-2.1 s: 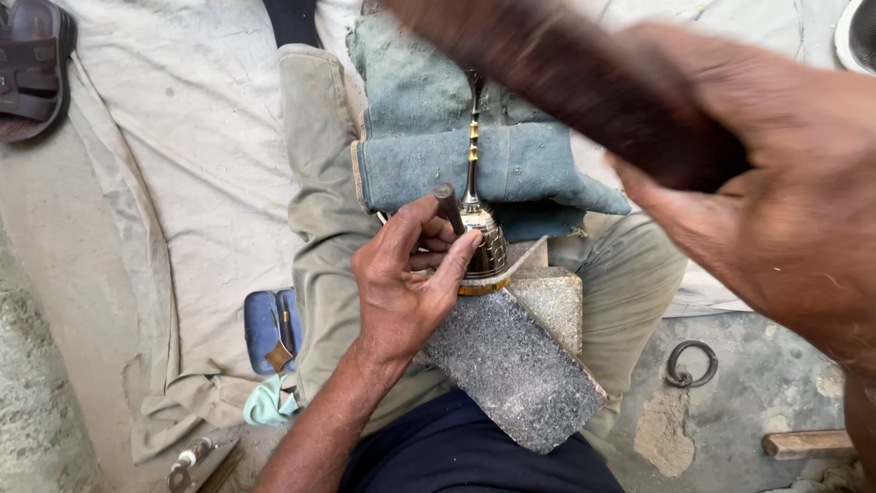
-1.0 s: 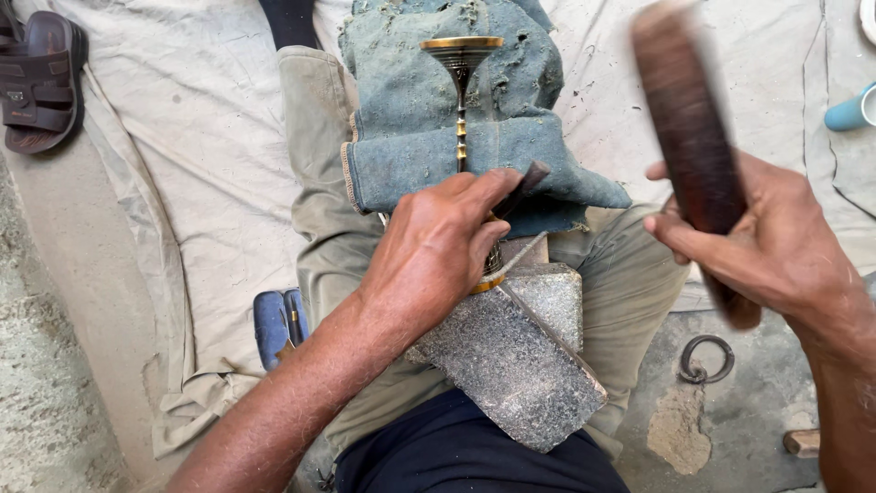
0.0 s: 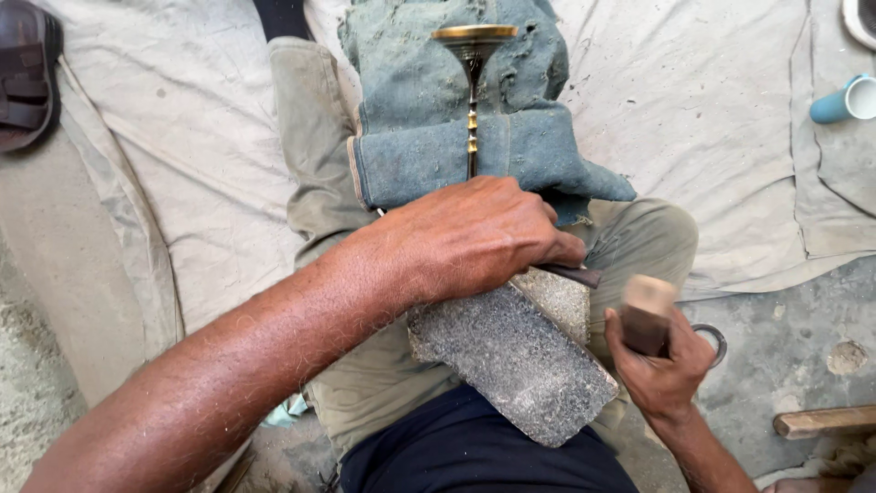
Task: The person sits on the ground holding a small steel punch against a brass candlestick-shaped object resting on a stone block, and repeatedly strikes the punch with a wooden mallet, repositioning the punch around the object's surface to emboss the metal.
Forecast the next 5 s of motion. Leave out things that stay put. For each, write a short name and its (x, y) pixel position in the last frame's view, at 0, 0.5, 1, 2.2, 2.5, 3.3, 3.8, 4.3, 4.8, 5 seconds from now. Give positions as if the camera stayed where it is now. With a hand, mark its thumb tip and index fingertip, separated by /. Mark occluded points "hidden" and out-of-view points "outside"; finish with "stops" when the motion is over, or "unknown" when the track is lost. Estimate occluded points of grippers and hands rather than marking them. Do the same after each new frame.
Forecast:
dark wooden mallet: (646, 318) (762, 268) (723, 192) (796, 108) (646, 103) (663, 246) (636, 309) (713, 312) (737, 176) (686, 149)
small steel punch: (569, 273) (543, 206) (539, 207) (483, 204) (482, 198) (562, 228) (567, 266) (567, 237) (523, 211) (515, 211)
left hand: (548, 254)/(577, 261) (527, 246)/(551, 192) (517, 243)/(540, 190) (493, 236)/(476, 188) (497, 234)/(477, 185) (516, 253)/(549, 220) (539, 249)/(578, 253) (522, 257)/(567, 240) (510, 248)/(521, 200) (504, 246)/(508, 200)
right hand: (617, 311)/(643, 307) (661, 311)/(706, 267) (655, 271)/(686, 203) (702, 146)/(739, 52) (646, 197)/(671, 152) (626, 309)/(638, 290) (601, 334)/(618, 326) (623, 316)/(639, 312) (665, 275)/(681, 218) (673, 247)/(665, 180)

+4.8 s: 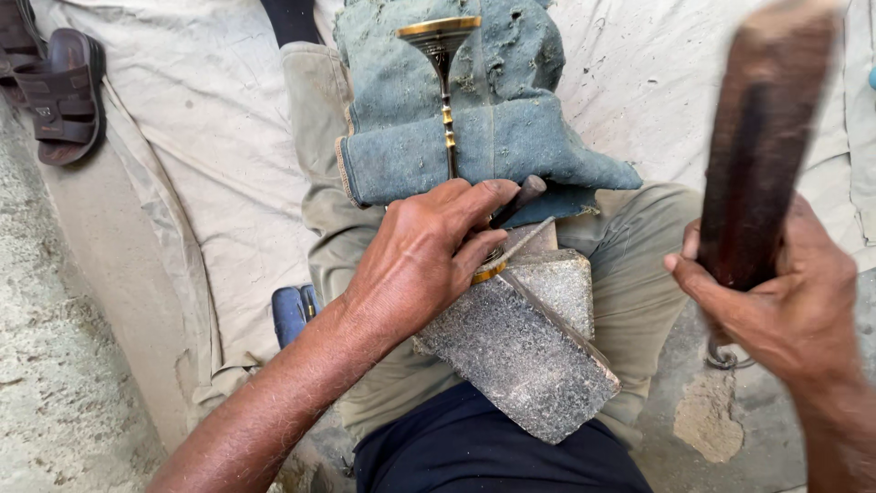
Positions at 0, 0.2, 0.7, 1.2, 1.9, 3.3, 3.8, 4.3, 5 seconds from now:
dark wooden mallet: (756, 157) (695, 131) (593, 166) (589, 137) (676, 192) (747, 149) (657, 213) (676, 253) (787, 211)
small steel punch: (515, 203) (506, 203) (455, 215) (457, 213) (527, 202) (476, 214) (514, 206) (547, 224) (531, 218)
left hand: (503, 241)/(511, 192) (497, 240)/(498, 193) (478, 243)/(451, 210) (482, 237)/(457, 203) (515, 241)/(523, 196) (495, 240)/(474, 205) (510, 239)/(505, 192) (514, 253)/(552, 204) (511, 250)/(529, 201)
right hand: (677, 267)/(693, 205) (683, 236)/(672, 165) (686, 217)/(657, 127) (661, 215)/(670, 159) (659, 282)/(686, 265) (715, 250)/(712, 203) (700, 267)/(711, 203) (623, 313)/(641, 281) (674, 265)/(694, 229)

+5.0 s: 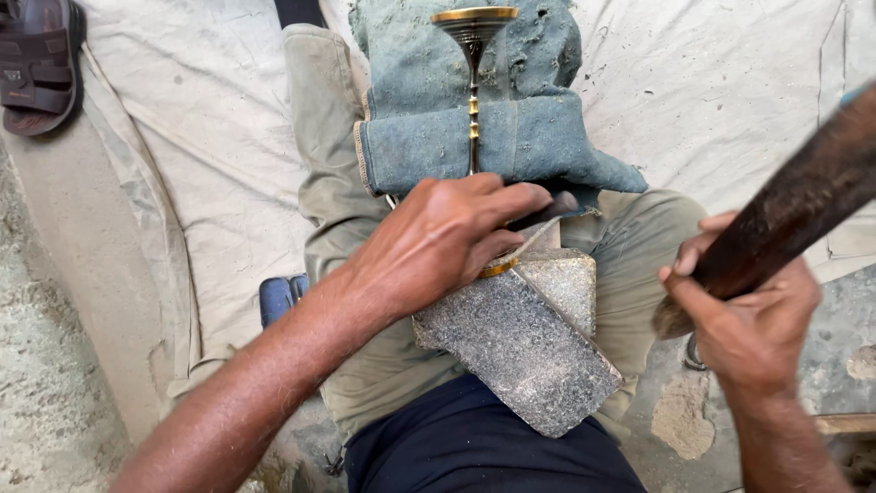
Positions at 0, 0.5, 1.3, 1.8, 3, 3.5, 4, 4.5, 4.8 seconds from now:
dark wooden mallet: (780, 219) (624, 90) (750, 95) (718, 239) (732, 314) (729, 316) (707, 260) (820, 233) (657, 87)
small steel punch: (543, 214) (478, 199) (504, 197) (489, 180) (579, 253) (565, 270) (548, 227) (469, 194) (458, 197)
left hand: (521, 245)/(543, 197) (495, 231)/(473, 190) (511, 231)/(499, 183) (490, 221)/(480, 172) (542, 240)/(600, 237) (530, 252)/(581, 260) (522, 251)/(555, 207) (490, 227)/(469, 183) (489, 224)/(462, 194)
right hand: (671, 266)/(692, 233) (684, 168)/(686, 105) (724, 198)/(730, 144) (656, 299)/(670, 268) (668, 342)/(693, 341) (673, 333)/(703, 320) (678, 321)/(706, 304) (722, 276)/(748, 229) (722, 153)/(712, 106)

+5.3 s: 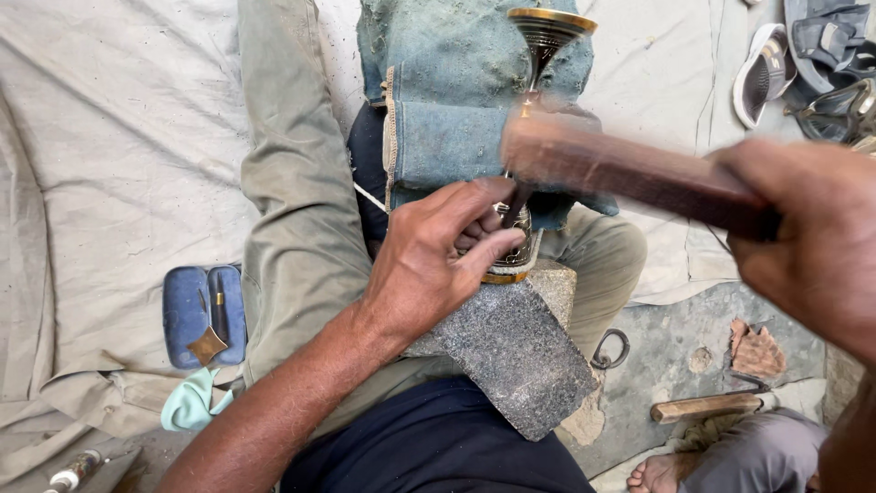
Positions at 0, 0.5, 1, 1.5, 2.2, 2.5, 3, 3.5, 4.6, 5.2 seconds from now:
dark wooden mallet: (643, 178) (665, 266) (678, 324) (727, 308) (740, 256) (767, 271) (793, 290) (760, 280) (656, 282) (649, 211)
small steel punch: (516, 205) (570, 240) (573, 287) (546, 233) (549, 228) (551, 233) (546, 245) (538, 175) (573, 256) (547, 211)
left hand: (515, 245)/(511, 192) (535, 262)/(570, 224) (547, 269)/(577, 273) (525, 257)/(558, 225) (526, 255)/(558, 209) (523, 260)/(561, 214) (522, 263)/(559, 224) (525, 223)/(553, 167) (532, 246)/(588, 248) (518, 242)/(546, 194)
right hand: (717, 203)/(710, 180) (667, 292)/(690, 285) (661, 297)/(674, 294) (642, 296)/(662, 284) (693, 286)/(713, 272) (684, 290)/(705, 274) (687, 293)/(716, 276) (644, 298)/(668, 281) (639, 284)/(667, 276) (684, 256)/(703, 224)

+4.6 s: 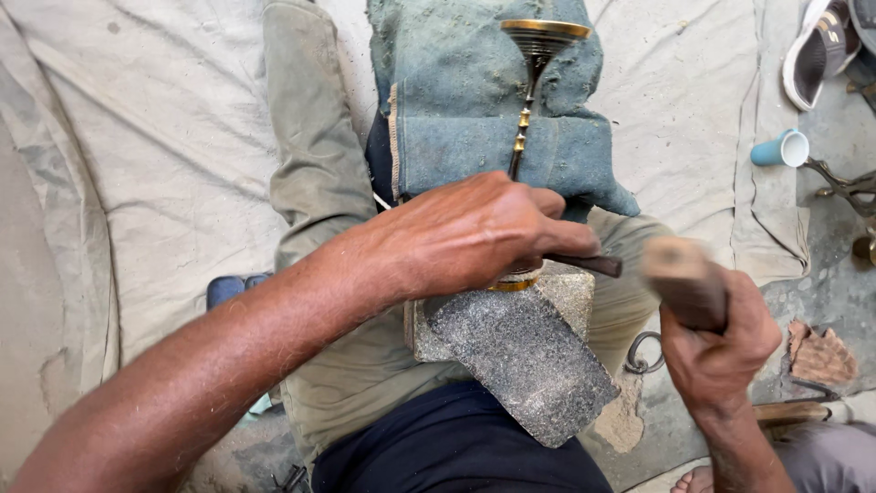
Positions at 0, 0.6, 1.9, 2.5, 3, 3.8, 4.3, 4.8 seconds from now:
dark wooden mallet: (687, 285) (673, 211) (662, 193) (761, 283) (774, 231) (737, 294) (777, 213) (837, 180)
small steel punch: (586, 262) (557, 216) (535, 204) (575, 245) (544, 191) (588, 255) (571, 219) (548, 191)
left hand: (543, 252)/(601, 253) (530, 248)/(555, 199) (531, 243)/(534, 186) (536, 266)/(579, 229) (535, 232)/(550, 173) (547, 247)/(604, 243) (538, 243)/(576, 201) (531, 231)/(546, 176)
right hand: (668, 286)/(698, 278) (714, 258)/(732, 224) (730, 224)/(731, 189) (665, 284)/(689, 275) (664, 286)/(692, 255) (666, 289)/(697, 270) (693, 263)/(723, 233) (730, 209)/(769, 164)

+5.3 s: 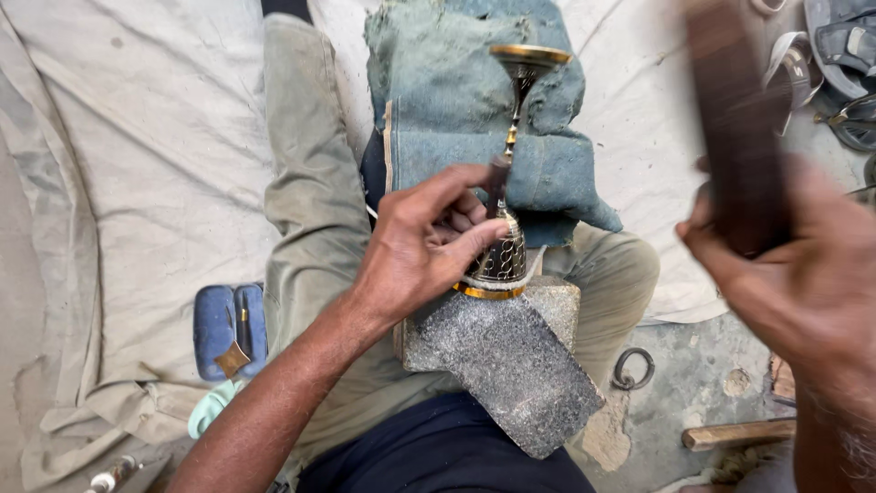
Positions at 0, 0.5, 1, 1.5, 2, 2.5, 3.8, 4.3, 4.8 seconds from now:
dark wooden mallet: (739, 130) (547, 69) (599, 155) (672, 209) (662, 280) (724, 256) (717, 95) (539, 117) (569, 46)
small steel punch: (495, 189) (457, 197) (497, 193) (540, 212) (559, 244) (540, 191) (509, 181) (447, 192) (481, 178)
left hand: (501, 234)/(495, 183) (490, 227)/(458, 210) (508, 239)/(490, 190) (524, 247)/(537, 197) (529, 269)/(562, 230) (519, 236)/(552, 173) (504, 227)/(511, 170) (481, 219)/(451, 195) (501, 223)/(480, 179)
right hand: (685, 221)/(703, 181) (657, 124)/(658, 66) (679, 184)/(670, 144) (677, 264)/(689, 239) (646, 293)/(665, 289) (638, 302)/(660, 280) (691, 191)/(701, 160) (651, 137)/(626, 77) (660, 111)/(644, 85)

